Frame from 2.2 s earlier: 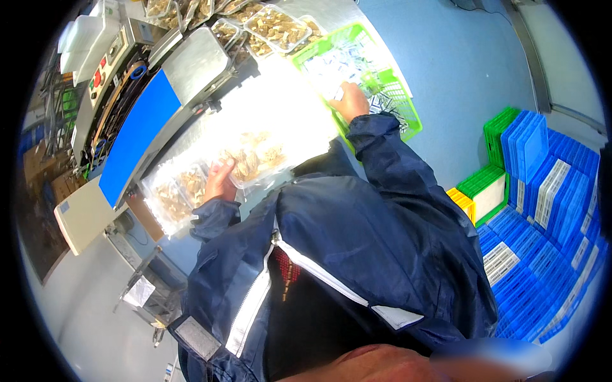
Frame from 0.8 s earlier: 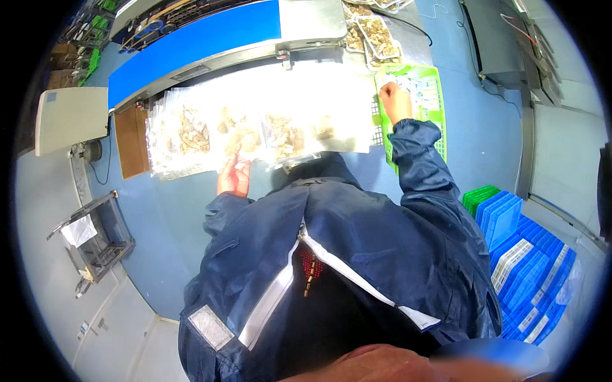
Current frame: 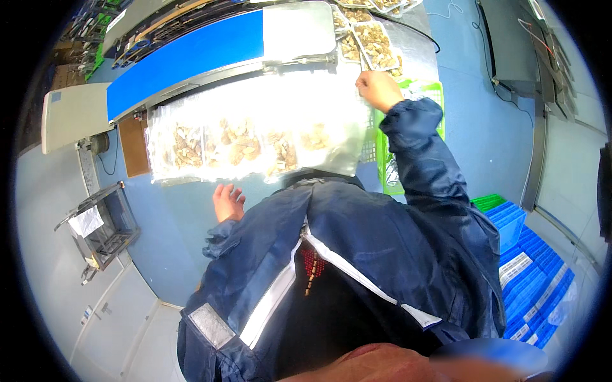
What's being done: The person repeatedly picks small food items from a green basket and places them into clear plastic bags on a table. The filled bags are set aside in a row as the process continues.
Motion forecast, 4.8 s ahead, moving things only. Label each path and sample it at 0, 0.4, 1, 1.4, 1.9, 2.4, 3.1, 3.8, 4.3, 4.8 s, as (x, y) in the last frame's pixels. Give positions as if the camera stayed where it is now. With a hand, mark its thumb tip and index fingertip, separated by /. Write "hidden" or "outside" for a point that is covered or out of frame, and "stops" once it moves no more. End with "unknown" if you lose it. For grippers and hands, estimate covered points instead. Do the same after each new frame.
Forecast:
clear tray of dried mushrooms: (376, 45) (376, 45) (376, 45) (368, 44) (386, 66) (355, 153) (351, 140) (316, 164) (301, 129) (287, 121)
clear plastic bag: (339, 119) (337, 135) (308, 112) (307, 129) (317, 128) (327, 151) (344, 143) (325, 165) (311, 129) (298, 120)
left hand: (229, 185)/(222, 184) (336, 120)/(341, 123) (289, 127)/(291, 117) (295, 133)/(293, 129) (303, 114)/(300, 111) (319, 139)/(321, 129) (347, 158)/(353, 147) (290, 143)/(295, 133) (278, 121)/(283, 118) (263, 117)/(265, 111)
right hand: (359, 85)/(361, 85) (349, 134)/(357, 136) (378, 102)/(378, 100) (384, 63)/(391, 61) (423, 85)/(413, 82) (387, 166)/(380, 162) (371, 163)/(370, 155) (368, 177)/(357, 168) (403, 155)/(405, 150) (415, 141)/(409, 132)

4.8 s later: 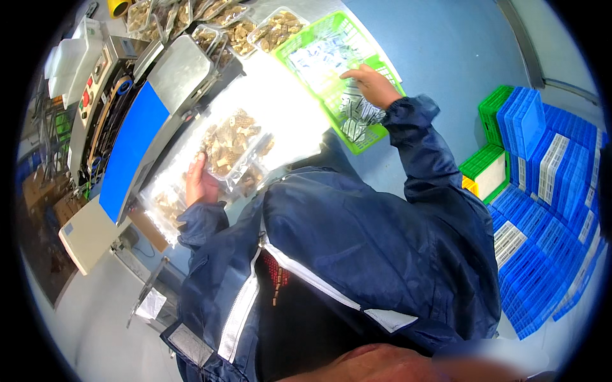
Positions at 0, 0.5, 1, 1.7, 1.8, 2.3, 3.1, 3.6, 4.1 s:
clear tray of dried mushrooms: (229, 143) (230, 148) (233, 147) (229, 163) (223, 169) (196, 203) (177, 217) (178, 192) (191, 125)
clear plastic bag: (233, 138) (232, 143) (235, 142) (225, 161) (217, 171) (198, 186) (178, 202) (178, 177) (195, 116)
small white sachet: hidden (325, 65) (320, 67) (233, 122) (216, 135) (176, 174) (143, 188) (155, 175) hidden
left hand: (201, 157)/(203, 150) (198, 163)/(202, 157) (204, 161)/(204, 155) (199, 180)/(211, 158) (197, 187)/(208, 163) (187, 219)/(191, 193) (182, 234)/(179, 210) (157, 199)/(143, 174) (149, 122)/(163, 108)
right hand: (358, 83)/(347, 78) (325, 72)/(324, 64) (315, 82)/(323, 73) (237, 126)/(240, 118) (221, 138)/(224, 123) (129, 239)/(121, 238) (147, 247)/(136, 213) (178, 161)/(165, 152) (194, 65)/(192, 72)

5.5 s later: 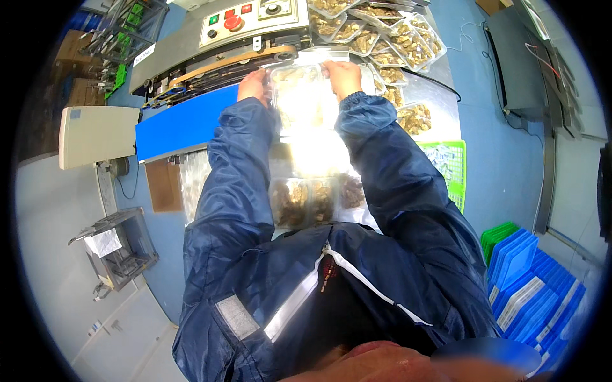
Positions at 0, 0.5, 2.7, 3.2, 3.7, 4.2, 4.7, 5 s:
bagged tray of dried mushrooms: (290, 201) (290, 201) (305, 102) (276, 105) (257, 125) stops
clear tray of dried mushrooms: (298, 97) (270, 103) (167, 143) (167, 143) (167, 143) (167, 143) hidden hidden
clear plastic bag: (298, 94) (270, 100) (167, 141) (167, 141) (167, 141) (167, 141) hidden hidden
bagged tray of dried mushrooms: (321, 199) (321, 199) (321, 199) (321, 199) (320, 200) (321, 180) (335, 94) (322, 94)
left hand: (262, 70)/(267, 70) (238, 74)/(243, 75) (266, 63)/(273, 65) (243, 71)/(249, 71) (297, 186)/(290, 175) (296, 148)/(300, 148) (300, 59)/(305, 60) (284, 60)/(290, 65)
right hand: (326, 62)/(324, 71) (296, 64)/(297, 71) (331, 63)/(335, 66) (306, 67)/(309, 71) (343, 172)/(351, 170) (355, 152)/(352, 155) (365, 59)/(366, 66) (349, 56)/(350, 63)

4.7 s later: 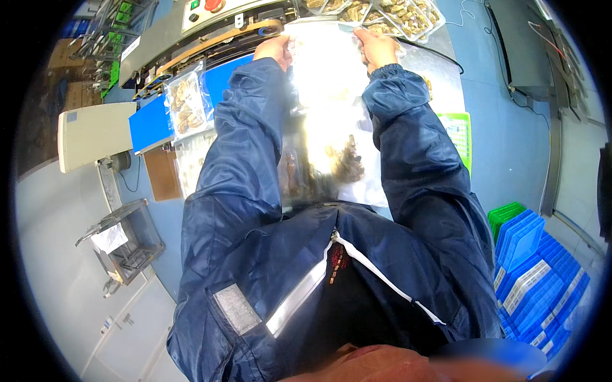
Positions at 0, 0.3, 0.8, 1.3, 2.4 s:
bagged tray of dried mushrooms: (325, 67) (311, 68) (281, 80) (242, 79) (242, 79)
bagged tray of dried mushrooms: (346, 162) (346, 162) (346, 162) (346, 162) (328, 66)
left hand: (286, 34)/(292, 35) (269, 37)/(276, 41) (241, 47)/(245, 49) (242, 101)/(241, 94) (289, 38)/(297, 38)
right hand: (355, 29)/(356, 36) (338, 27)/(339, 34) (304, 32)/(309, 41) (321, 75)/(325, 83) (359, 35)/(358, 40)

